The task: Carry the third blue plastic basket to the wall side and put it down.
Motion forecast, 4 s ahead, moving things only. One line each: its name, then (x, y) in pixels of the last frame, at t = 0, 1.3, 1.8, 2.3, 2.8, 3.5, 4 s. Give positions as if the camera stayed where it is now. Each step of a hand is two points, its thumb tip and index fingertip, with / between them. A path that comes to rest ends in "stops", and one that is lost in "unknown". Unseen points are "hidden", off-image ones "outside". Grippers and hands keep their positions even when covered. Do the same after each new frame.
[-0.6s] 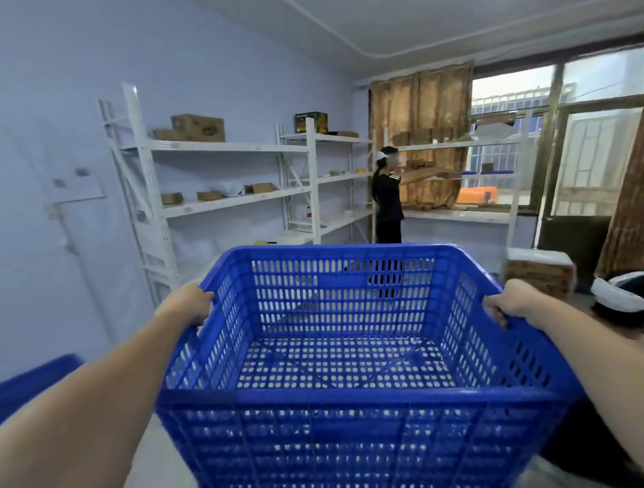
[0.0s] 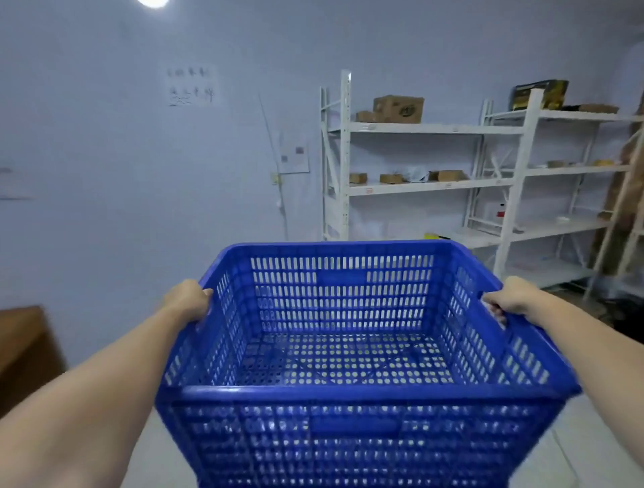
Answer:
blue plastic basket: (352, 354) (234, 278) (227, 263) (219, 257) (214, 262) (216, 272) (219, 275)
left hand: (197, 306)/(199, 299) (132, 263)/(128, 270) (145, 251)/(144, 253) (149, 249)/(147, 251) (159, 255)/(155, 261) (166, 267)/(160, 274) (168, 270)/(162, 277)
right hand: (494, 305)/(500, 312) (306, 244)/(306, 245) (286, 236)/(286, 239) (270, 234)/(270, 236) (262, 247)/(262, 249) (261, 260)/(263, 262) (264, 262)/(267, 265)

